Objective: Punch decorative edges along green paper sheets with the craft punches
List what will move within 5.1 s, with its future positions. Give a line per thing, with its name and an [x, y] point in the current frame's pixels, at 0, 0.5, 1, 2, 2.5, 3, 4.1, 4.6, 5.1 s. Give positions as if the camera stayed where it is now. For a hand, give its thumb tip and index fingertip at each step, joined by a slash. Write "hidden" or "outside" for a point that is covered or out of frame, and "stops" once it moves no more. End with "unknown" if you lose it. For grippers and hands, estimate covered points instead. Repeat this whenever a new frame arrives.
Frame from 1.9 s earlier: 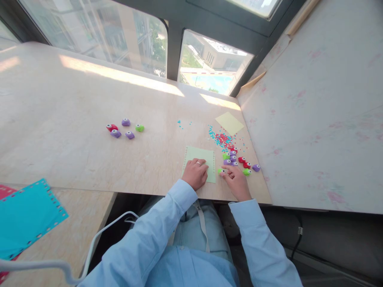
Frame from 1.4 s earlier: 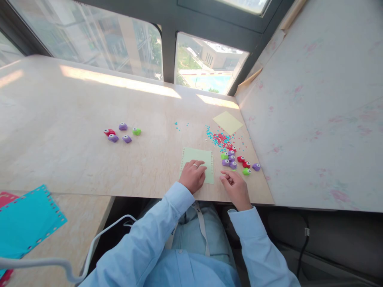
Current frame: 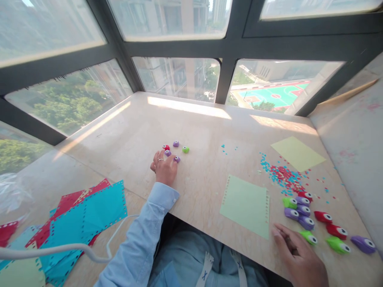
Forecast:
light green paper sheet: [246, 205] [246, 205] [246, 205] [246, 205] [243, 199] [238, 197] [256, 203] [254, 199] [250, 197]
purple craft punch: [177, 159] [185, 171] [221, 201] [226, 203] [225, 204] [226, 204] [227, 203] [228, 203] [231, 203]
left hand: [174, 162]/[176, 157] [187, 174]/[185, 171] [223, 204]/[222, 198] [227, 206]/[225, 200] [226, 207]/[225, 200] [225, 207]/[226, 201] stops
right hand: [275, 232]/[274, 228] [267, 234]/[269, 223] [265, 233]/[265, 222] [249, 219]/[250, 206] [252, 221]/[260, 211] [249, 217]/[247, 204] [278, 214]/[274, 212] [275, 210]/[270, 207] [270, 207]/[266, 204]

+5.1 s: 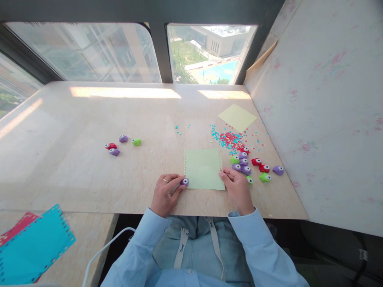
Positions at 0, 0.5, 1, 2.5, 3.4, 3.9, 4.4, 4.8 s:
left hand: [183, 184]/[185, 178] [184, 184]/[185, 178] [184, 187]/[186, 179] [184, 185]/[185, 178] [180, 176]/[179, 172] [182, 171]/[180, 175] [184, 176]/[177, 187] [183, 176]/[179, 185]
right hand: [219, 172]/[219, 169] [220, 173]/[221, 171] [221, 171]/[221, 169] [220, 171]/[220, 169] [219, 171]/[220, 169] [223, 172]/[223, 169] [220, 184]/[215, 176] [221, 184]/[216, 177]

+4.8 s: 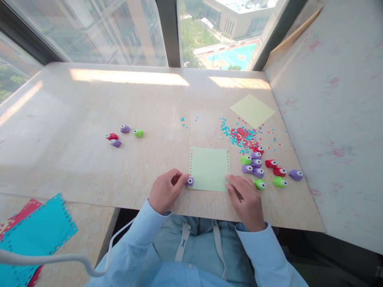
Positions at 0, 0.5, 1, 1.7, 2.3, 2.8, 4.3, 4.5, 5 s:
purple craft punch: [189, 182] [190, 182] [191, 181] [191, 181] [188, 180] [188, 182] [236, 206] [246, 202] [245, 184]
left hand: [188, 175]/[183, 183] [191, 173]/[178, 187] [191, 176]/[179, 188] [189, 176]/[185, 179] [188, 175]/[185, 177] [190, 175]/[181, 181] [233, 213]/[238, 205] [236, 220]/[247, 209] [225, 189]/[220, 172]
right hand: [229, 186]/[224, 178] [234, 184]/[230, 177] [236, 184]/[231, 179] [236, 184]/[230, 181] [236, 185]/[229, 181] [235, 185]/[227, 181] [234, 214]/[234, 197] [243, 207]/[242, 194] [250, 187]/[241, 177]

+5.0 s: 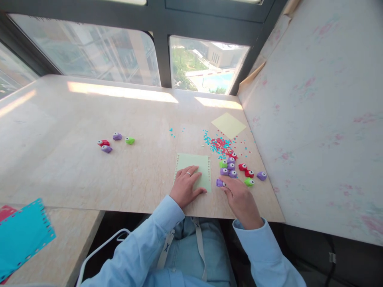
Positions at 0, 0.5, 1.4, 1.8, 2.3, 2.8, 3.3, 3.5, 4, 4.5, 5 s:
purple craft punch: [221, 183] [216, 179] [215, 180] [215, 180] [214, 179] [211, 181] [210, 178] [210, 177] [210, 187] [210, 185] [209, 184]
right hand: [224, 185]/[218, 178] [219, 181]/[211, 176] [219, 181]/[210, 176] [217, 181]/[210, 176] [218, 180]/[209, 175] [214, 183]/[206, 176] [212, 181]/[208, 175] [212, 180]/[208, 174] [213, 190]/[208, 182] [213, 187]/[209, 181] [212, 186]/[209, 181]

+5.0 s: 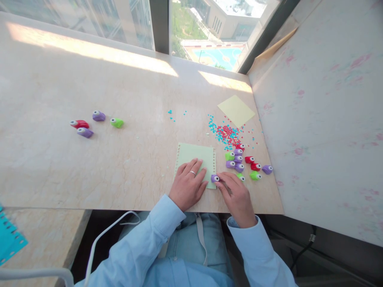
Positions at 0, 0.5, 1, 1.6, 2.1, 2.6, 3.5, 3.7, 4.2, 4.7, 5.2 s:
purple craft punch: [215, 179] [215, 179] [215, 179] [215, 179] [216, 178] [227, 177] stops
purple craft punch: [85, 132] [85, 132] [85, 132] [85, 132] [85, 132] [85, 132] [86, 134] [91, 140] [120, 163] [135, 172] [134, 171]
left hand: [206, 181]/[207, 171] [206, 182]/[207, 171] [206, 182]/[207, 171] [206, 182]/[207, 171] [205, 183]/[205, 172] [201, 182]/[203, 175] [91, 143]/[87, 130] [93, 145]/[91, 135] [120, 163]/[121, 157] [138, 172]/[137, 166] [137, 171]/[136, 166]
right hand: [219, 181]/[214, 175] [219, 182]/[215, 176] [226, 173]/[227, 176] [215, 175]/[220, 176] [216, 174]/[217, 171] [222, 179]/[220, 171] [210, 185]/[212, 175] [209, 185]/[212, 175] [210, 185]/[214, 173] [166, 178]/[166, 172] [167, 172]/[166, 174]

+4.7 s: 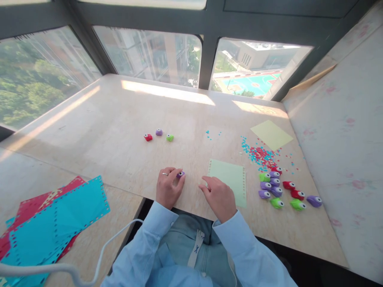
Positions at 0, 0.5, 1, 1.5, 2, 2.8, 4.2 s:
purple craft punch: [180, 175] [180, 174] [180, 174] [180, 175] [181, 176] [183, 176] [195, 174]
right hand: [202, 185]/[202, 180] [203, 180]/[201, 182] [208, 179]/[205, 183] [208, 177]/[205, 181] [207, 180]/[202, 181] [248, 164]/[246, 166] [252, 193]/[251, 187]

